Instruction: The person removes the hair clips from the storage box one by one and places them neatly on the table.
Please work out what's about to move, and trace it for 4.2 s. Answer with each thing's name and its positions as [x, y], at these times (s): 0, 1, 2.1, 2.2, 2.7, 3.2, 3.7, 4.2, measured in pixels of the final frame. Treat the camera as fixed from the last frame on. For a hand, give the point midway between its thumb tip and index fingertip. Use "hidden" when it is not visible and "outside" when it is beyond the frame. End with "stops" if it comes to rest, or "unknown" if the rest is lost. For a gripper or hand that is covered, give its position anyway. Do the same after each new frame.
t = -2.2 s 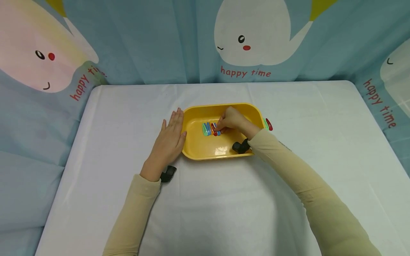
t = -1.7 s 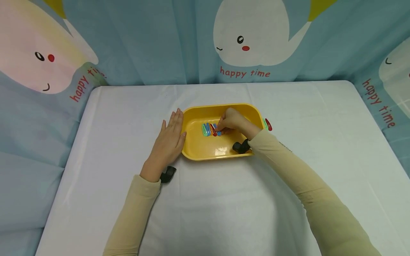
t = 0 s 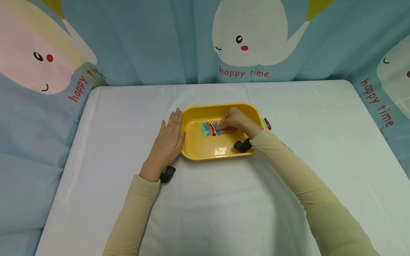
pink hair clip: [222, 130] [221, 126] [228, 120] [229, 119] [235, 117] [243, 115] [253, 113] [261, 114]
right hand: [214, 128] [218, 125] [225, 120] [226, 119] [232, 116] [240, 114] [252, 112] [260, 113]

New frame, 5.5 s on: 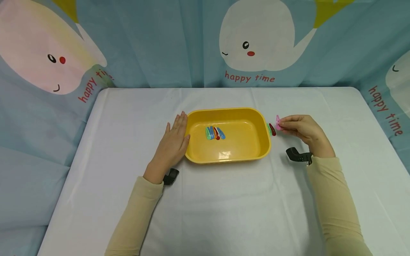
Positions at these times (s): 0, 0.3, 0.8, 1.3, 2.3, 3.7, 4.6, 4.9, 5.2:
right hand: [278, 123] [277, 124] [276, 126] [274, 127] [276, 129] [280, 124] [275, 117] [271, 117] [266, 117]

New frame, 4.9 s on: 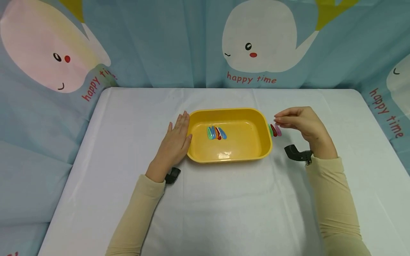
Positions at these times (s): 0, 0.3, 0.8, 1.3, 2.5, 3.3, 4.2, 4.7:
right hand: [273, 117] [268, 117] [256, 118] [244, 118] [222, 123] [221, 129] [221, 134] [221, 134]

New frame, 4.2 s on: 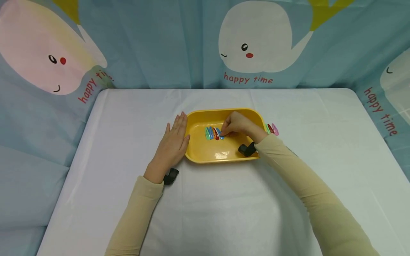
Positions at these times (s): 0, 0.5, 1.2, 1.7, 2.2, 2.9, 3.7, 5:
blue hair clip: [220, 134] [221, 134] [221, 133] [222, 133] [221, 132] [225, 128] [235, 123] [253, 121]
right hand: [218, 134] [219, 134] [219, 133] [219, 133] [219, 132] [224, 127] [234, 125] [252, 122]

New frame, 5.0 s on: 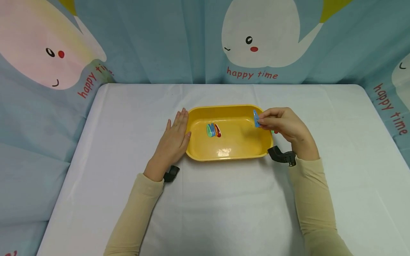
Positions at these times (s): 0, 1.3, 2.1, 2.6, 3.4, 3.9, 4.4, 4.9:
blue hair clip: [256, 119] [276, 117] [282, 118] [280, 121] [285, 124] stops
right hand: [256, 120] [276, 119] [282, 119] [280, 122] [284, 124] stops

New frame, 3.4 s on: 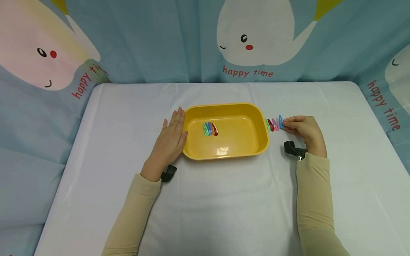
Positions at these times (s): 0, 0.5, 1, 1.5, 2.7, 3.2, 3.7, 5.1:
right hand: [280, 122] [279, 124] [280, 124] [278, 123] [277, 123] [279, 122] [278, 121] [271, 115]

